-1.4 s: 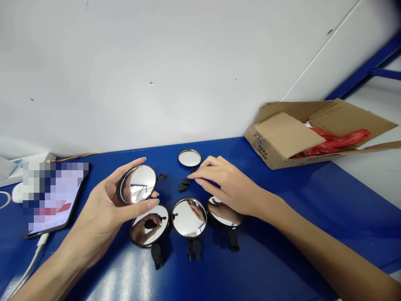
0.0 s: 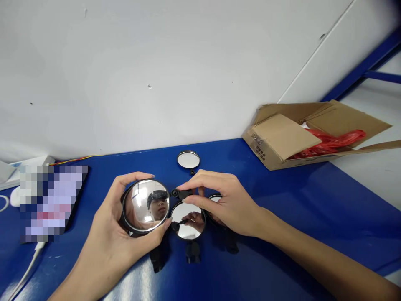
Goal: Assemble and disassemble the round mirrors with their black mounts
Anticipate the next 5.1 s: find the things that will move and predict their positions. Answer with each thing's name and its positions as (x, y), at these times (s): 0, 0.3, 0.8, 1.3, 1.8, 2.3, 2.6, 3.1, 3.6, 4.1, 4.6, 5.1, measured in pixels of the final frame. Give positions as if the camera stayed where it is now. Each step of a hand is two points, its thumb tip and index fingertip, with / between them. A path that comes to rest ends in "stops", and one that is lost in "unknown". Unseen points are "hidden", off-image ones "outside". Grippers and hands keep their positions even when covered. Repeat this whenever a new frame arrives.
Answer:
round mirror with black rim: (147, 205) (150, 209) (154, 222) (159, 195) (167, 191) (164, 192) (165, 192) (165, 188) (167, 187) (166, 186) (166, 186) (173, 204)
small black mount piece: (184, 195) (186, 199) (190, 213) (192, 203) (197, 204) (195, 205) (194, 204) (191, 209) (195, 202) (195, 201) (194, 201) (196, 223)
left hand: (174, 214)/(150, 180) (176, 221)/(154, 187) (181, 245)/(168, 201) (175, 214)/(156, 176) (171, 197)/(157, 167) (169, 197)/(153, 165) (169, 196)/(156, 166) (157, 192)/(155, 170) (161, 196)/(154, 175) (161, 197)/(161, 187) (159, 197)/(161, 188) (162, 201)/(160, 174)
right hand: (185, 200)/(179, 192) (187, 206)/(177, 195) (189, 221)/(182, 210) (188, 210)/(184, 200) (191, 209)/(188, 199) (192, 212)/(191, 203) (189, 210)/(191, 202) (187, 216)/(192, 204) (192, 203)/(195, 203) (193, 199)/(194, 201) (189, 204)/(194, 201) (203, 218)/(189, 215)

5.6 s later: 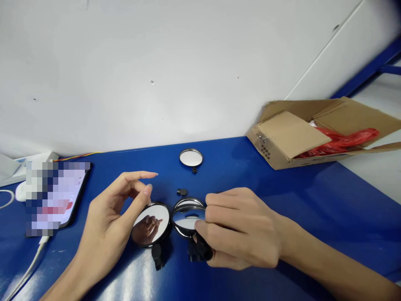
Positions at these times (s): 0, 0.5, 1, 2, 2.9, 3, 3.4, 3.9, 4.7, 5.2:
round mirror with black rim: (191, 158) (191, 158) (191, 158) (196, 161) (136, 216) (127, 207) (121, 195) (150, 207) (157, 215) (162, 222)
small black mount piece: (202, 247) (197, 252) stops
small black mount piece: (182, 191) (182, 191) (182, 191) (182, 191) (182, 191) (181, 192) (192, 182) (199, 182) (198, 190) (192, 204)
left hand: (153, 186)/(153, 178) (173, 204)/(173, 206) (171, 203)/(174, 205) (161, 197)/(159, 179) (154, 202)/(167, 182) (145, 192)/(155, 176) (106, 168)/(141, 177) (164, 207)/(164, 179) (173, 219)/(172, 189) (173, 220)/(178, 192)
right hand: (198, 237)/(208, 239) (198, 244)/(201, 235) (196, 192)/(198, 191) (208, 170)/(210, 166) (201, 179)/(189, 179) (200, 180)/(185, 183) (202, 176)/(191, 184) (200, 182)/(197, 183) (196, 187)/(193, 180) (191, 206)/(201, 195)

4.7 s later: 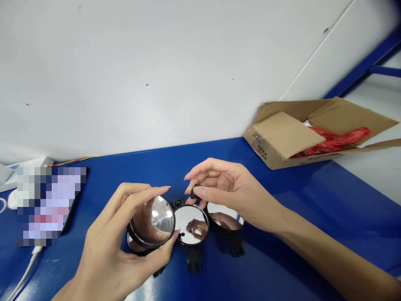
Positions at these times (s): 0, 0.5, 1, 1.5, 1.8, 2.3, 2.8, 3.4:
round mirror with black rim: (153, 220) (159, 227) (160, 226) (172, 240) (167, 234) (156, 232) (160, 228) (233, 212)
small black mount piece: (195, 192) (190, 207) (189, 205) (191, 209) (193, 212) (189, 204) (191, 209) (260, 232)
left hand: (170, 223)/(168, 193) (170, 224)/(174, 195) (171, 222)/(178, 195) (179, 233)/(185, 205) (177, 229)/(177, 201) (170, 224)/(168, 201) (179, 228)/(171, 198) (150, 192)/(146, 175)
right hand: (192, 190)/(190, 183) (187, 210)/(197, 198) (182, 211)/(190, 202) (180, 225)/(188, 213) (184, 211)/(184, 203) (185, 218)/(192, 201) (185, 225)/(182, 210) (247, 218)/(258, 234)

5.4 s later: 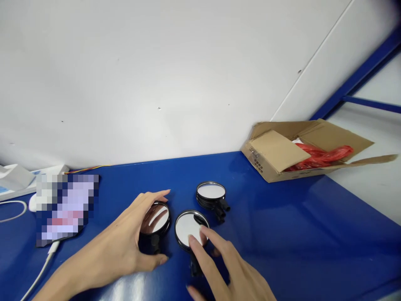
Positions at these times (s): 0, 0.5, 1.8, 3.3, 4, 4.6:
round mirror with black rim: (211, 191) (211, 191) (221, 198) stops
round mirror with black rim: (154, 218) (152, 223) (158, 223) (155, 225) (154, 218) (150, 203)
small black mount piece: (224, 206) hidden (236, 215) stops
small black mount piece: (155, 242) (152, 248) (160, 248) (157, 251) (163, 240) (169, 206)
left hand: (163, 254)/(169, 194) (160, 261)/(170, 204) (169, 257)/(176, 198) (160, 274)/(170, 197) (155, 241)/(164, 197) (164, 209)/(153, 177)

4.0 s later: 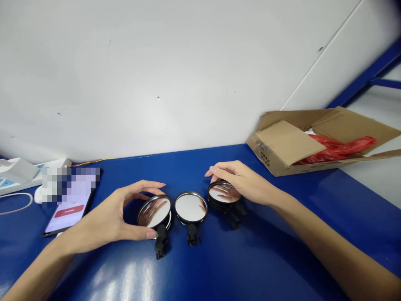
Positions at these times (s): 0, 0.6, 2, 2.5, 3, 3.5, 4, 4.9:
round mirror with black rim: (154, 212) (149, 197) (137, 191) (175, 165) (177, 174) (171, 172) stops
small black mount piece: (162, 234) (166, 203) hidden hidden hidden hidden hidden hidden
left hand: (155, 235)/(164, 191) (163, 203)/(151, 171) (151, 196)/(140, 162) (153, 188)/(145, 170) (156, 194)/(150, 176) (157, 195)/(155, 181) (160, 196)/(157, 181) (157, 196)/(157, 184)
right hand: (209, 168)/(207, 179) (163, 210)/(172, 195) (153, 192)/(162, 193) (181, 162)/(194, 172) (182, 180)/(199, 189) (176, 176)/(196, 189) (180, 173)/(195, 192) (193, 187)/(193, 184)

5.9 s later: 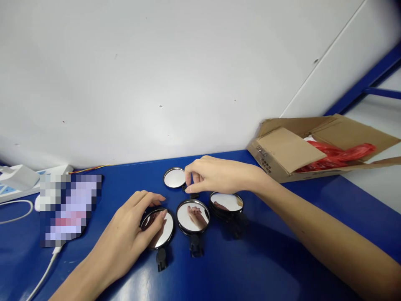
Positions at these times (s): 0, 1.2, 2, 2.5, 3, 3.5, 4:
round mirror with black rim: (157, 228) (158, 232) (152, 219) (143, 213) (138, 200) (138, 241) (129, 229)
small black mount piece: (161, 257) (162, 263) (166, 247) (163, 232) (160, 214) (164, 220) (170, 228)
left hand: (164, 210)/(165, 205) (170, 225)/(165, 214) (155, 244)/(159, 190) (165, 240)/(144, 186) (155, 219)/(139, 173) (157, 236)/(162, 217) (166, 237)/(160, 227)
right hand: (188, 193)/(193, 191) (214, 203)/(220, 200) (235, 163)/(236, 189) (143, 217)/(158, 205) (143, 221)/(163, 209) (161, 244)/(155, 242) (157, 240)/(186, 249)

